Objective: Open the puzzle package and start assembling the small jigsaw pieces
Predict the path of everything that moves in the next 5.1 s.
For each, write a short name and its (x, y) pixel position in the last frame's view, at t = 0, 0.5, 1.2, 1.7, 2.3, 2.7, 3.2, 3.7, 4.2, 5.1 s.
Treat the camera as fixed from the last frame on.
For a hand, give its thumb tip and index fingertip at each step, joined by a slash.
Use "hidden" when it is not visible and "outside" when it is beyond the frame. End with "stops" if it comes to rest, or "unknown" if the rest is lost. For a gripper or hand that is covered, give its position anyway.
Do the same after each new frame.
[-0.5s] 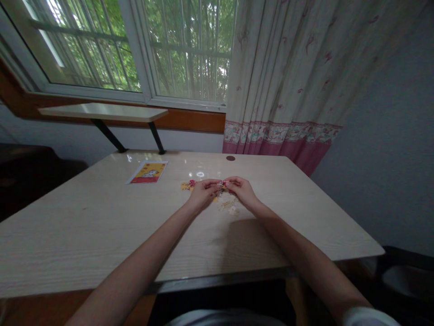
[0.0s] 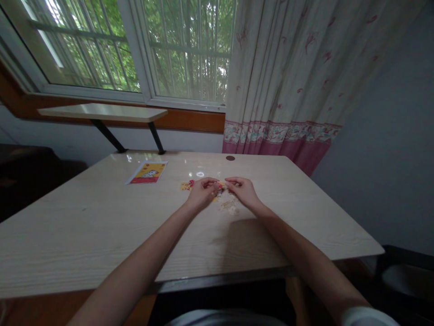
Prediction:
yellow jigsaw piece: hidden hidden (236, 189) (228, 187) (195, 184) (178, 191) (175, 195) stops
yellow jigsaw piece: hidden hidden hidden hidden hidden hidden (235, 193) (230, 195) (227, 191) (226, 190)
right hand: (226, 184)/(224, 181) (235, 201)/(231, 194) (237, 192)/(233, 193) (228, 185)/(227, 184) (232, 207)/(228, 196) (234, 211)/(228, 200) (236, 193)/(231, 194) (227, 191)/(227, 188) (228, 185)/(228, 182) (224, 185)/(225, 184)

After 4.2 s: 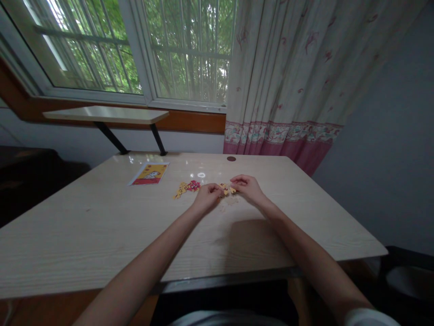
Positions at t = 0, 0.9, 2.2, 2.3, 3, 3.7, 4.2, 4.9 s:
yellow jigsaw piece: (229, 191) (228, 191) hidden hidden (175, 193) stops
yellow patterned jigsaw piece: hidden hidden (234, 199) (234, 198) (228, 191) (224, 188) stops
left hand: (223, 192)/(224, 193) (229, 191)/(226, 191) (194, 184)/(192, 186) (200, 184)/(198, 187) (227, 194)/(226, 193) (223, 189)/(221, 190) (226, 190)/(224, 190) (224, 186)/(222, 186)
right hand: (230, 186)/(230, 182) (225, 186)/(227, 184) (235, 203)/(231, 198) (235, 201)/(231, 198) (230, 190)/(228, 193) (230, 187)/(227, 184) stops

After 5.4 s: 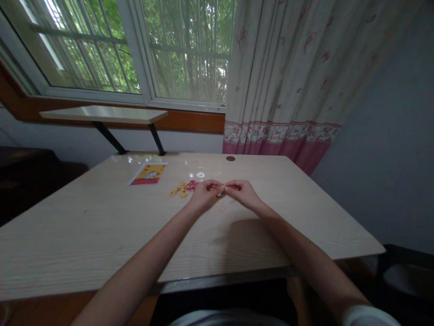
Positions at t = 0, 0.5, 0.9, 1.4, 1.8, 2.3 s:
yellow patterned jigsaw piece: (223, 187) (197, 199) hidden hidden hidden hidden
pale patterned jigsaw piece: hidden (236, 199) (232, 194) (225, 193) (217, 185) (206, 191)
beige-backed jigsaw piece: hidden hidden hidden hidden (234, 201) (230, 191)
left hand: (226, 188)/(224, 187) (196, 198)/(196, 198) (207, 188)/(209, 189) (225, 193)/(224, 198) (216, 181)/(214, 185) (204, 190)/(204, 190)
right hand: (225, 188)/(223, 187) (240, 203)/(236, 198) (234, 197)/(235, 195) (227, 196)/(228, 193) (234, 201)/(232, 199) (235, 195)/(233, 195)

